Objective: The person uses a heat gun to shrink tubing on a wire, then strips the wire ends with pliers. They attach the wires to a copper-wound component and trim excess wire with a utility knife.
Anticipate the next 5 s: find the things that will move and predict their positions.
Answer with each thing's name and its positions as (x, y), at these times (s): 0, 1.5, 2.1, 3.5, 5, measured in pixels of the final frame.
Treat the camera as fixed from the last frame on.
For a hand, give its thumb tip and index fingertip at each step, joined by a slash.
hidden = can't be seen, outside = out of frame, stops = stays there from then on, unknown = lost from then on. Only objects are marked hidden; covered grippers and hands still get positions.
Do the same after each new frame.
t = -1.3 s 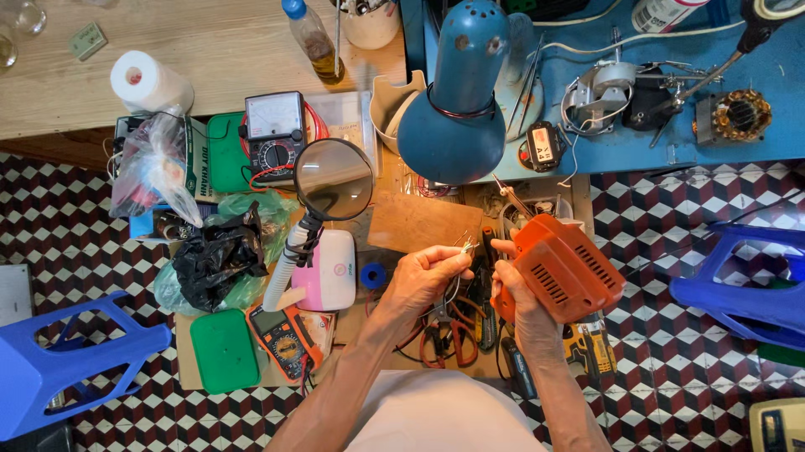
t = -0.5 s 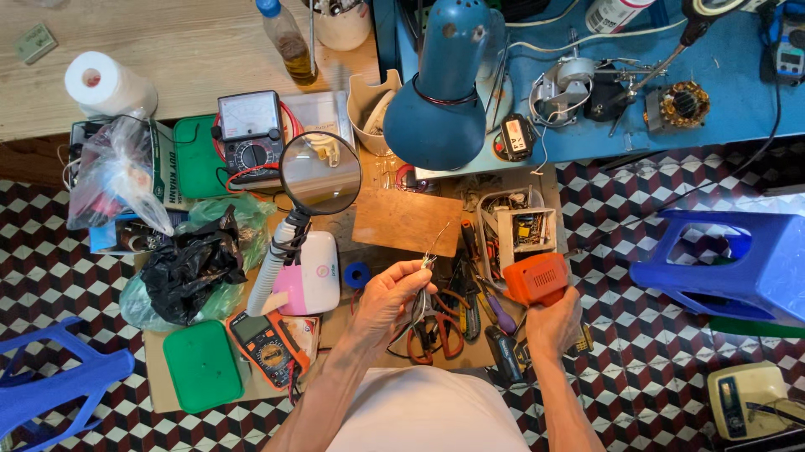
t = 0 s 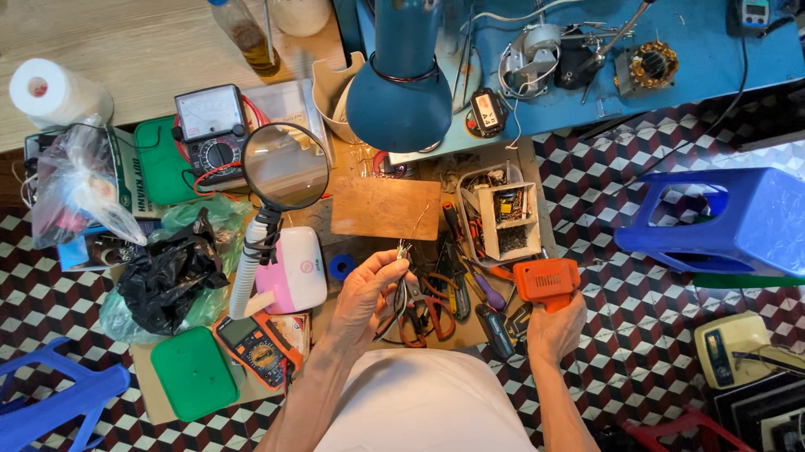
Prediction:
orange soldering gun: (548, 284) (519, 304) stops
bundle of thin wires: (400, 286) (414, 281) (413, 289) (412, 279) (414, 295)
left hand: (401, 265)/(405, 259) (417, 267)/(420, 256) (414, 271)/(419, 264) (407, 272)/(414, 266) (407, 286)/(416, 285)
right hand: (536, 290)/(580, 277) (430, 267)/(420, 242) (433, 275)/(410, 248) (425, 263)/(424, 266) (426, 284)/(430, 283)

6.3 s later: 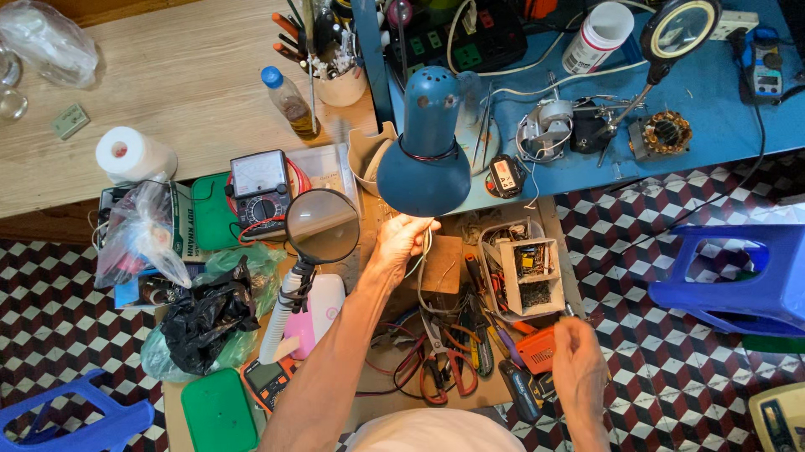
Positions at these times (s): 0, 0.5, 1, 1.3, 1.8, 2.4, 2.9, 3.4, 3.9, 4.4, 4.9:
orange soldering gun: (541, 350) (554, 351) (547, 350) (591, 369) (521, 253) (499, 239) (499, 240) stops
left hand: (437, 209)/(444, 217) (437, 205)/(444, 214) (436, 199)/(442, 210) (436, 198)/(440, 209) (437, 197)/(436, 200) (433, 197)/(431, 196) (429, 195)/(429, 192) (429, 195)/(425, 205) (430, 196)/(422, 208) (429, 195)/(426, 205) (428, 195)/(428, 205)
right hand: (559, 325)/(565, 322) (549, 374)/(583, 350) (550, 372)/(578, 346) (572, 384)/(588, 352) (483, 262)/(487, 261) (466, 253)/(470, 262) (466, 252)/(469, 254) (465, 253)/(467, 254) stops

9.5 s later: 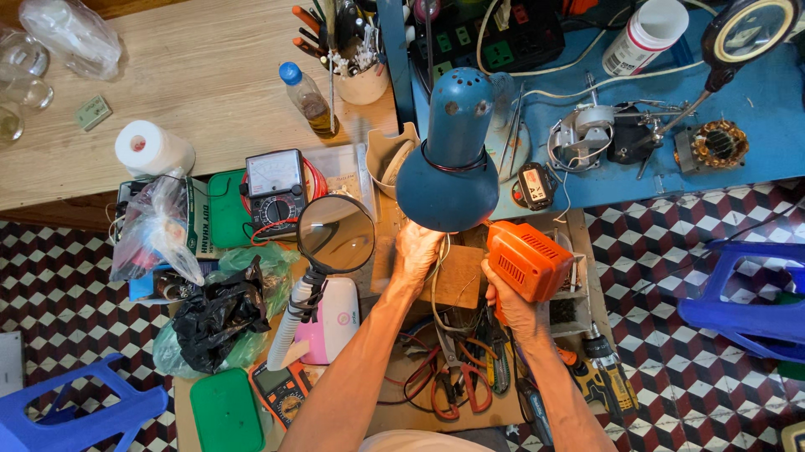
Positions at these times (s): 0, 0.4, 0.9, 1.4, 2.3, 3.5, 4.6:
orange soldering gun: (527, 262) (526, 268) (524, 268) (527, 268) (582, 404) (559, 392) (559, 392)
bundle of thin wires: (435, 272) (435, 273) (434, 274) (435, 273) (417, 346) (421, 359) (433, 367)
left hand: (457, 214)/(455, 212) (455, 215)/(454, 214) (455, 215)/(455, 215) (456, 210)/(453, 213) (414, 324)/(419, 316) (402, 341)/(412, 332) (419, 340)/(438, 344)
right hand: (486, 265)/(487, 261) (485, 271)/(487, 265) (481, 270)/(484, 266) (485, 270)/(486, 264) (575, 422)/(617, 411) (446, 365)/(435, 347) (454, 336)/(452, 321)

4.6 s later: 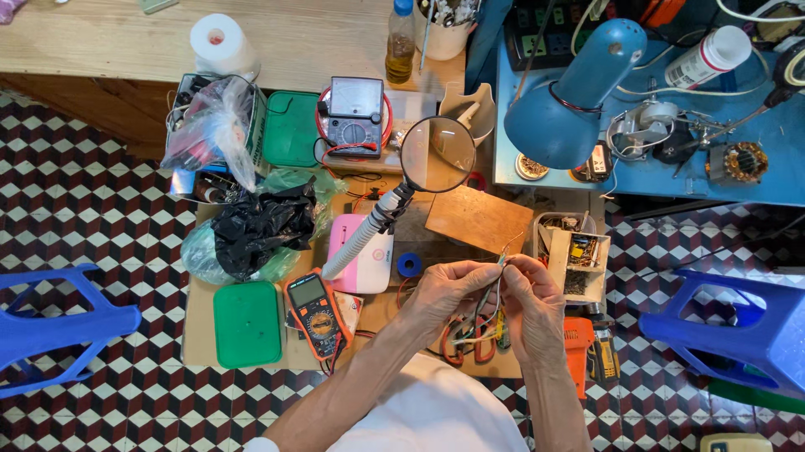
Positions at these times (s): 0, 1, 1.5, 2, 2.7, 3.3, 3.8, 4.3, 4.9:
bundle of thin wires: (492, 296) (486, 287) (463, 286) (466, 281) (462, 283) (468, 277) (470, 279) (480, 278) (472, 272)
left hand: (489, 268)/(500, 277) (492, 278)/(500, 271) (473, 257)/(478, 257) (472, 258)/(475, 262) (455, 252)/(458, 254) (465, 252)/(465, 251) (461, 259)/(468, 267) (465, 266)/(471, 272) (455, 252)/(462, 260)
right hand: (514, 274)/(512, 262) (508, 268)/(503, 265) (489, 266)/(484, 254) (489, 270)/(483, 254) (475, 291)/(478, 282) (473, 287)/(474, 279) (494, 279)/(493, 270) (493, 269)/(509, 242) (522, 290)/(524, 254)

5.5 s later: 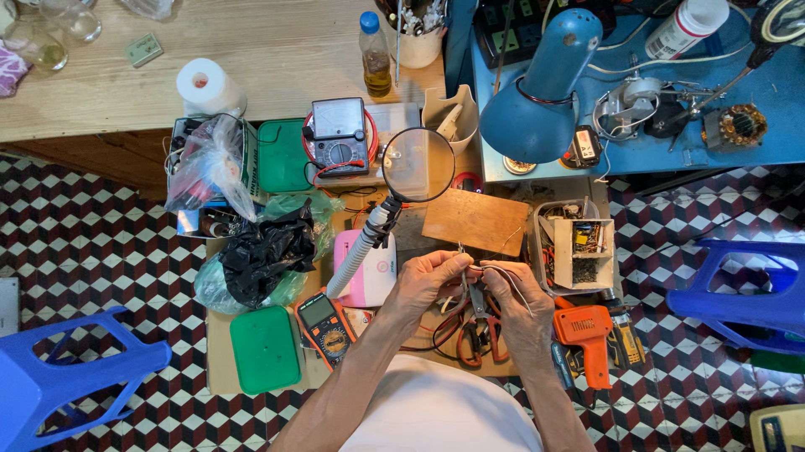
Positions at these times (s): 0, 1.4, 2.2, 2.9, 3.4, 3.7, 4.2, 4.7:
bundle of thin wires: (473, 279) (469, 287) (467, 289) (462, 286) (452, 281) (452, 296) (461, 319) (433, 301)
left hand: (460, 259)/(469, 264) (457, 268)/(463, 257) (457, 270)/(464, 260) (450, 269)/(461, 259) (443, 261)/(453, 251) (440, 275)/(450, 265) (452, 297)/(464, 294) (424, 280)/(430, 271)
right hand: (488, 277)/(482, 267) (474, 285)/(469, 276) (473, 288)/(468, 280) (468, 290)/(465, 277) (444, 319)/(439, 304) (442, 328)/(441, 313) (445, 353)/(446, 343) (468, 412)/(461, 389)

